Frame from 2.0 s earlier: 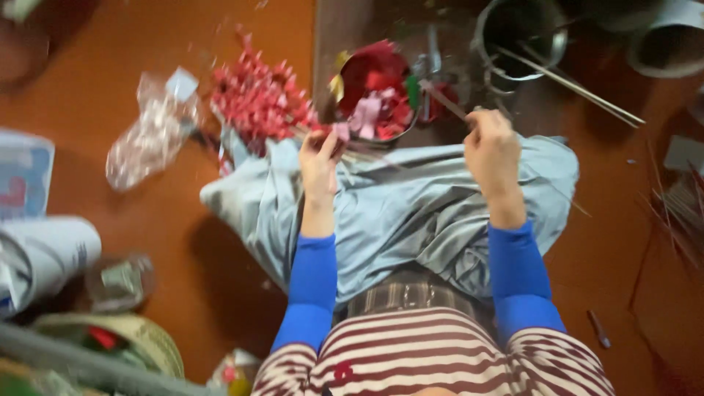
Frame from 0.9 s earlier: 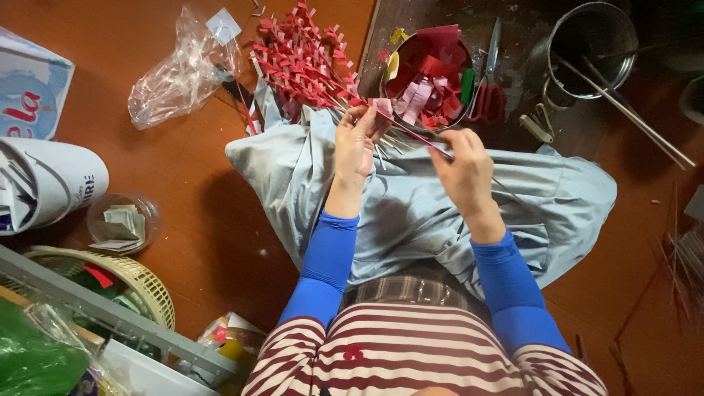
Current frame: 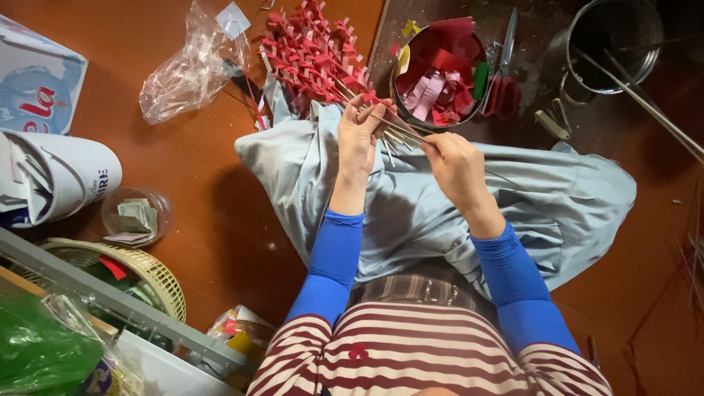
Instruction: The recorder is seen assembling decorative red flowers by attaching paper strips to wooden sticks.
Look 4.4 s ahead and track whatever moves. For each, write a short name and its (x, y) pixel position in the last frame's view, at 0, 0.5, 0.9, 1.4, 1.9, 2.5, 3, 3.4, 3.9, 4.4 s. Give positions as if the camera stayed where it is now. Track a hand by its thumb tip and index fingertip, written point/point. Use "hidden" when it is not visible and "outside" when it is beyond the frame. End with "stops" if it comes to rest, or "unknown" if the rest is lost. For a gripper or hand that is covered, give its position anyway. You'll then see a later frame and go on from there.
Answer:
wooden stick wrapped with red paper: (400, 124) (380, 114) (342, 108) hidden hidden hidden hidden hidden hidden hidden
thin wooden stick: (449, 153) (449, 149) (654, 224) (482, 333) (483, 321) (499, 92) (452, 120) (443, 124) (462, 152) (464, 152)
red fringed paper strip: hidden hidden hidden hidden hidden hidden (393, 97) (386, 121) stops
left hand: (378, 107)/(370, 96) (369, 103)/(357, 93) (342, 103)/(325, 88) (336, 99)/(336, 93) (337, 102)/(332, 94) (351, 104)/(348, 101) (377, 104)/(383, 87) (372, 108)/(372, 99) (376, 110)/(371, 105) (389, 114)/(390, 112)
right hand: (423, 146)/(428, 140) (421, 139)/(422, 131) (668, 233)/(605, 243) outside outside (451, 58)/(454, 51) (418, 111)/(414, 101) (421, 127)/(423, 106) (431, 131)/(428, 109) (436, 140)/(427, 118)

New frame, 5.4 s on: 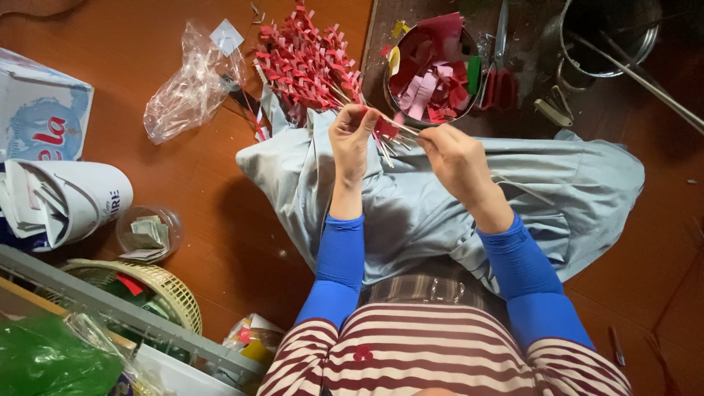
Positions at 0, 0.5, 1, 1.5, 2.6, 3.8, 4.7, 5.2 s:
thin wooden stick: (462, 155) (467, 152) (463, 150) (461, 156) (438, 153) (416, 154) (411, 153) (411, 144)
thin wooden stick: (655, 86) (655, 86) (655, 86) (655, 86) (655, 86) (655, 86) (682, 92) (566, 142)
red fringed paper strip: (380, 122) (385, 118) (383, 120) (397, 125) (397, 124) (388, 112) (387, 119) (376, 105)
left hand: (372, 113)/(372, 112) (389, 116)/(388, 107) (381, 111)/(381, 109) (399, 122)/(398, 112) (409, 122)/(404, 124) (382, 113)/(382, 108) (385, 118)/(380, 112) (372, 109)/(367, 104)
right hand: (421, 140)/(423, 133) (430, 135)/(430, 133) (427, 142)/(431, 121) (429, 142)/(435, 135) (424, 139)/(421, 132) (425, 136)/(419, 127) (617, 64)/(620, 54) (537, 133)/(533, 116)

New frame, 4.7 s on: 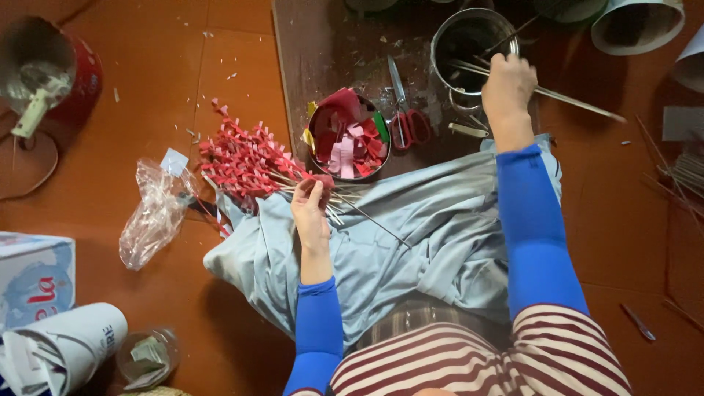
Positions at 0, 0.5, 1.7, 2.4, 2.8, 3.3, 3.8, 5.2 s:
thin wooden stick: (352, 206) (349, 199) (330, 193) (336, 188) (329, 188) (307, 191) hidden hidden
thin wooden stick: (544, 91) (450, 172) (373, 212) (368, 213) (367, 218) (362, 220) (365, 166) (366, 173)
red fringed paper strip: (320, 184) (306, 176) (301, 177) (306, 179) (302, 180) (277, 189) hidden hidden
left hand: (318, 183)/(312, 179) (303, 180)/(298, 177) (301, 182)/(298, 175) (310, 182)/(301, 175) (305, 183)/(301, 176) (280, 188)/(271, 184) (267, 195)/(262, 187) (331, 177)/(328, 171)
right hand: (497, 77)/(494, 69) (439, 163)/(429, 151) (364, 197)/(357, 193) (358, 207)/(357, 201) (356, 209)/(356, 201) (352, 214)/(352, 207) (346, 150)/(350, 144) (350, 148)/(346, 145)

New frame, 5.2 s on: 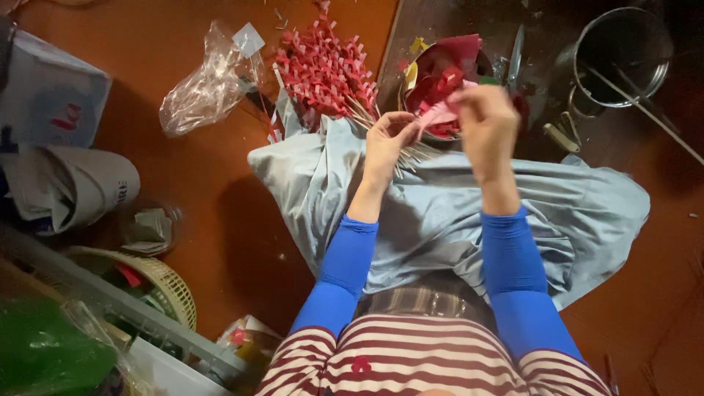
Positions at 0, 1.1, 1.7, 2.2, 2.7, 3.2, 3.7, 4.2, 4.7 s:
thin wooden stick: (489, 126) (478, 143) (481, 159) (490, 171) (488, 172) (484, 170) (474, 161) (471, 167) (464, 164)
red fringed paper strip: (431, 110) (406, 128) (414, 135) (415, 149) (415, 139) (408, 136) (408, 124) (416, 139) (407, 138)
left hand: (414, 124)/(412, 116) (393, 118)/(394, 112) (397, 120)/(397, 112) (404, 126)/(404, 122) (411, 135)/(410, 120) (409, 135)/(410, 129) (398, 121)/(387, 101) (402, 124)/(401, 115) (402, 122)/(401, 117)
right hand: (463, 98)/(461, 93) (467, 134)/(461, 109) (459, 155)/(451, 133) (441, 158)/(433, 126) (438, 150)/(419, 128) (434, 149)/(422, 132) (442, 145)/(447, 142) (438, 146)/(444, 144) (432, 145)/(435, 134)

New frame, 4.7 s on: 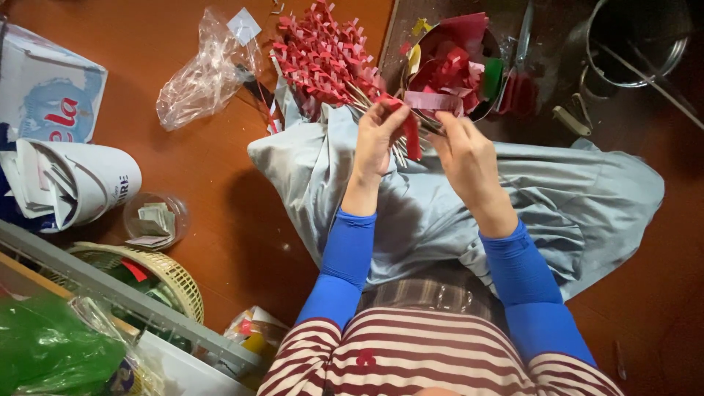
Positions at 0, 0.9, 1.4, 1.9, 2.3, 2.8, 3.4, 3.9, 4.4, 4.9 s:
thin wooden stick: (468, 152) (447, 152) (425, 148) (418, 143) (418, 141) (420, 137) (421, 130) (418, 124) (419, 126) (422, 128)
thin wooden stick: (656, 88) (656, 88) (656, 88) (657, 106) (645, 142) (613, 175) (495, 165) (481, 155) (475, 156) (468, 155)
red fringed paper strip: (408, 126) (403, 112) (393, 113) (387, 112) (388, 108) (387, 106) (390, 105) stops
left hand: (402, 110)/(402, 105) (407, 109)/(403, 100) (392, 111)/(392, 108) (386, 110)/(384, 108) (384, 108)/(379, 107) (389, 107)/(384, 104) (397, 106)/(394, 107) (389, 106)/(385, 104) (391, 103)/(388, 85) (381, 100)/(393, 93)
right hand: (434, 133)/(436, 122) (435, 140)/(438, 136) (450, 136)/(456, 136) (626, 78)/(624, 74) (618, 110)/(617, 104) (594, 147)/(593, 132) (468, 151)/(464, 143) (448, 150)/(454, 141) (442, 150)/(440, 143) (443, 143)/(441, 143)

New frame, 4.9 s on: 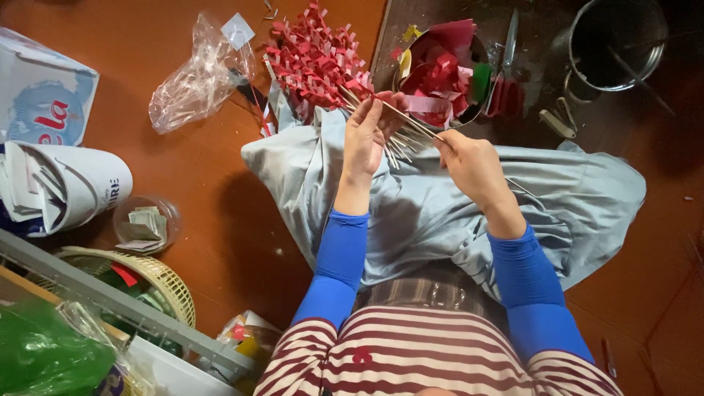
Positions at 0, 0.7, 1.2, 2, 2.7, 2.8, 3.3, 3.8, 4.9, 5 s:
thin wooden stick: (462, 154) (478, 141) (476, 142) (458, 151) (470, 95) (467, 82) (452, 108) (459, 126) (484, 138) (484, 139)
red fringed paper strip: (385, 102) (381, 106) (380, 107) (372, 109) hidden hidden hidden hidden hidden hidden
pink fringed paper strip: (425, 105) (425, 105) (425, 105) (425, 105) (425, 105) (425, 105) (412, 105) (425, 114) (428, 130) (428, 130)
red fringed paper strip: hidden hidden hidden hidden hidden hidden (405, 92) (394, 109) (405, 116) (403, 115)
left hand: (376, 102)/(387, 95) (373, 103)/(383, 97) (369, 101)/(378, 95) (370, 104)/(377, 101) (333, 100)/(323, 84) (342, 99)/(334, 86) (400, 107)/(380, 75) (372, 102)/(371, 92) (385, 105)/(387, 97) (385, 105)/(388, 97)
right hand: (437, 144)/(435, 144) (447, 134)/(441, 120) (439, 136)/(443, 120) (426, 146)/(427, 136) (449, 77)/(453, 75) (450, 67)/(455, 68) (412, 101)/(423, 86) (429, 119)/(424, 99) (442, 126)/(435, 110) (442, 126)/(436, 109)

